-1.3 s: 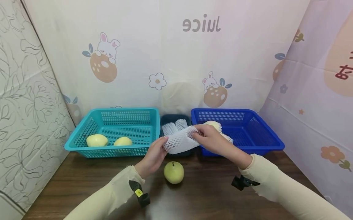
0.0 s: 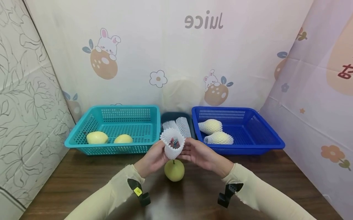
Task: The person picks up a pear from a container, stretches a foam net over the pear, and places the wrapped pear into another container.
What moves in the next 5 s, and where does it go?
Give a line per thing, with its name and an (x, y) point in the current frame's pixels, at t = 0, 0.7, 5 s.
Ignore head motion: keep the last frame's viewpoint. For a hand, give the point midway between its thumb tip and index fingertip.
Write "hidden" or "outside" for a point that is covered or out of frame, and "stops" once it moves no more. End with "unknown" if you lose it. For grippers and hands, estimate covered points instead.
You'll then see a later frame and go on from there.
yellow pear: (174, 170) (174, 170) (176, 155)
white foam net: (173, 144) (175, 150) (176, 154)
right hand: (186, 141) (187, 143) (180, 154)

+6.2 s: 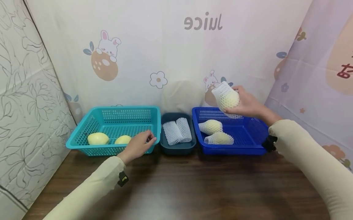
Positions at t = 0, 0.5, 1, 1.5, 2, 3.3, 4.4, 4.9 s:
yellow pear: (230, 100) (235, 99) (231, 113) (231, 122) (230, 128) hidden (235, 131) (235, 131)
white foam net: (228, 99) (233, 97) (229, 112) (229, 121) (228, 126) hidden (234, 130) (234, 130)
left hand: (160, 140) (161, 147) (160, 147) (161, 147) (161, 146) (160, 147) (161, 147) (151, 136)
right hand: (234, 100) (239, 100) (237, 113) (237, 122) (236, 126) (218, 122) (209, 148) (210, 149)

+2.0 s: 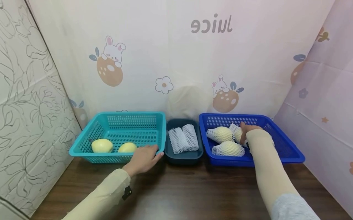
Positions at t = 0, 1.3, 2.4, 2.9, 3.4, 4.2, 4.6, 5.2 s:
yellow pear: (240, 136) hidden (246, 141) stops
white foam net: (238, 134) hidden (244, 139) stops
left hand: (165, 155) (164, 156) (165, 156) (154, 144) (112, 138) (106, 145) stops
right hand: (247, 134) (226, 130) (217, 159) stops

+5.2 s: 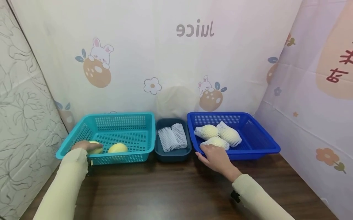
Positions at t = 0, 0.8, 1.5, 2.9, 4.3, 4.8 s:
yellow pear: (93, 148) (100, 135) (135, 133) (168, 157) (170, 173) (170, 176)
left hand: (96, 146) (105, 134) (142, 133) (175, 160) (176, 176) (176, 177)
right hand: (205, 154) (204, 153) (189, 142) (173, 156) (174, 174) (179, 153)

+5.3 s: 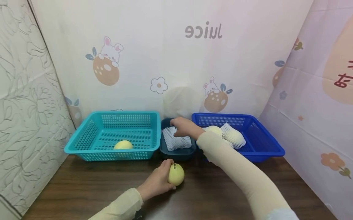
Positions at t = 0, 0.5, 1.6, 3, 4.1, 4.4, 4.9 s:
white foam net: (172, 139) (170, 139) (169, 130) (184, 133) (185, 142) (181, 141) (171, 142)
left hand: (180, 177) (180, 177) (181, 178) (180, 177) (174, 146) (172, 138) (169, 137)
right hand: (177, 132) (176, 140) (176, 128) (201, 129) (206, 137) (203, 140) (191, 135)

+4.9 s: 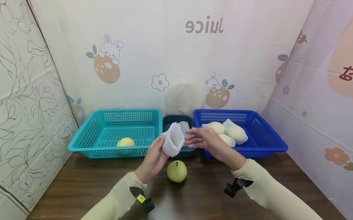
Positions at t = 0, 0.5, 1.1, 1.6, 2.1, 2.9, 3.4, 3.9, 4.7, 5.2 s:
yellow pear: (177, 171) (177, 171) (177, 171) (177, 171) (177, 171) (177, 171) (177, 171) (177, 170) (177, 167) (177, 163)
white foam net: (173, 140) (176, 145) (173, 144) (176, 149) (177, 156) (178, 164) (178, 168) (178, 169) (177, 166) (177, 161)
left hand: (171, 134) (175, 137) (174, 139) (174, 139) (175, 148) (173, 157) (173, 161) (172, 163) (171, 160) (171, 156)
right hand: (193, 132) (180, 139) (186, 138) (184, 143) (188, 149) (189, 157) (189, 162) (189, 164) (190, 161) (191, 157)

